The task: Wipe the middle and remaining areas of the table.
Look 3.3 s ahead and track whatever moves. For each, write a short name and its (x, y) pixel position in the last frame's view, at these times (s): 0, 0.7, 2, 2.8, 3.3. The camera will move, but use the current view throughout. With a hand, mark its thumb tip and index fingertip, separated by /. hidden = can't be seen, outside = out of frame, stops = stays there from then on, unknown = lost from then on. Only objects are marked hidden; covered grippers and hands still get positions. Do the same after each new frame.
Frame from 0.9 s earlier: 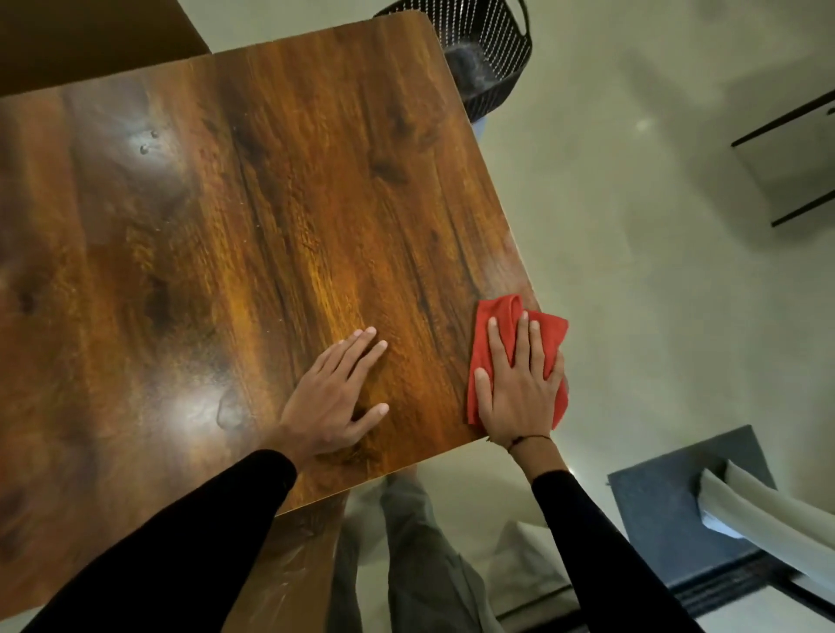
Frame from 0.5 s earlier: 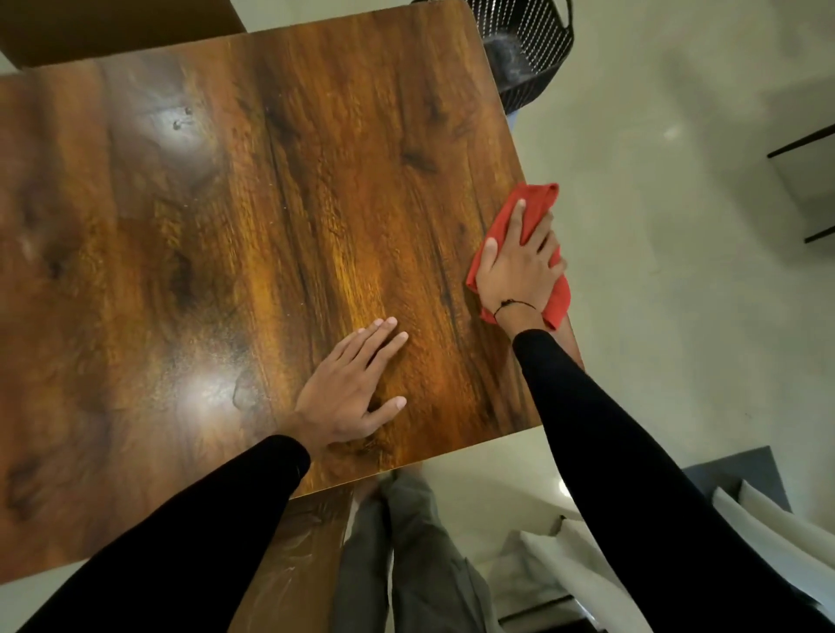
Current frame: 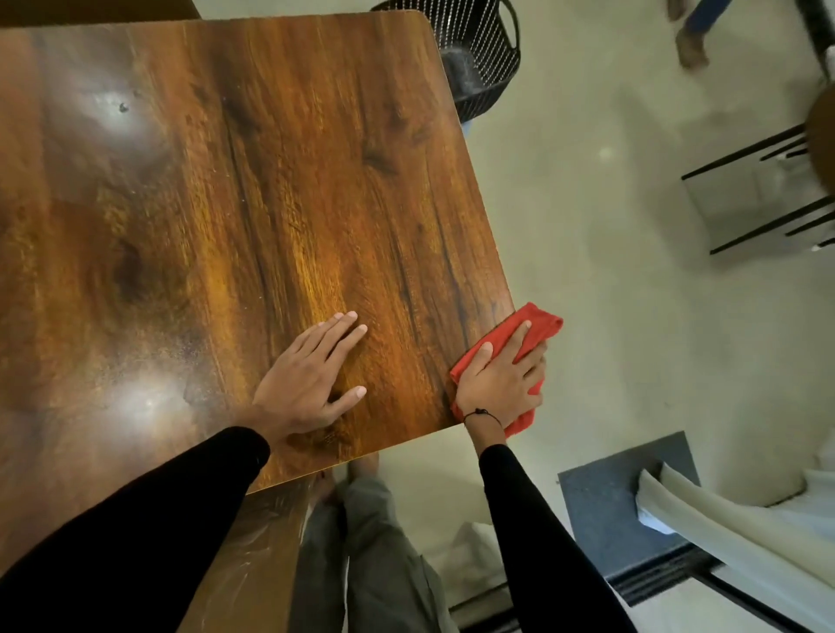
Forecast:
red rag: (506, 367) (381, 245) (260, 310) (257, 163) (128, 118)
left hand: (364, 381)/(357, 321) (354, 367)/(342, 309) (213, 383)/(191, 366) (276, 247)/(168, 236) (272, 244)/(163, 233)
right hand: (489, 345)/(529, 327) (346, 270)/(334, 223) (267, 351)/(211, 350) (223, 187)/(198, 140) (90, 151)/(44, 112)

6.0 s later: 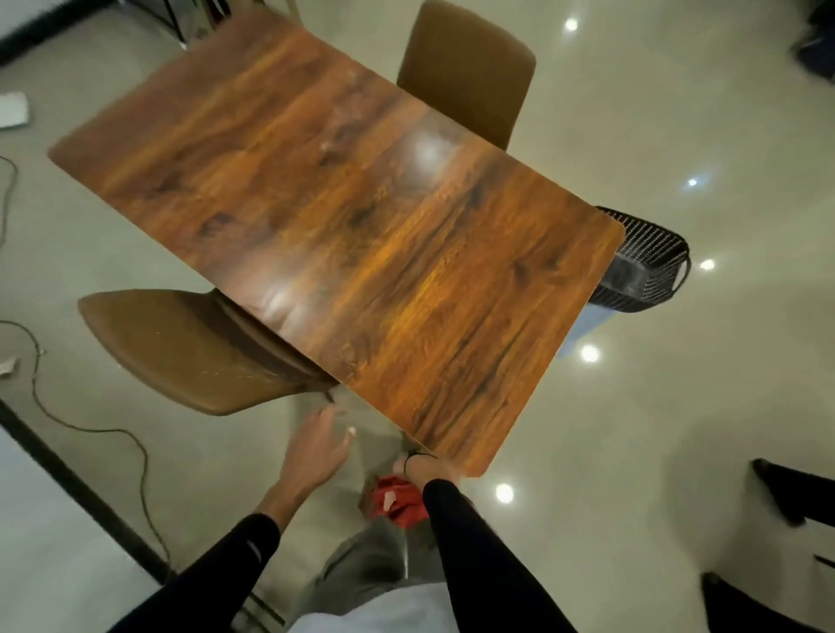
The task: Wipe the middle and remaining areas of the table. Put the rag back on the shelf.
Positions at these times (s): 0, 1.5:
red rag: (398, 501) outside
left hand: (353, 431)/(345, 411) outside
right hand: (399, 469)/(387, 480) outside

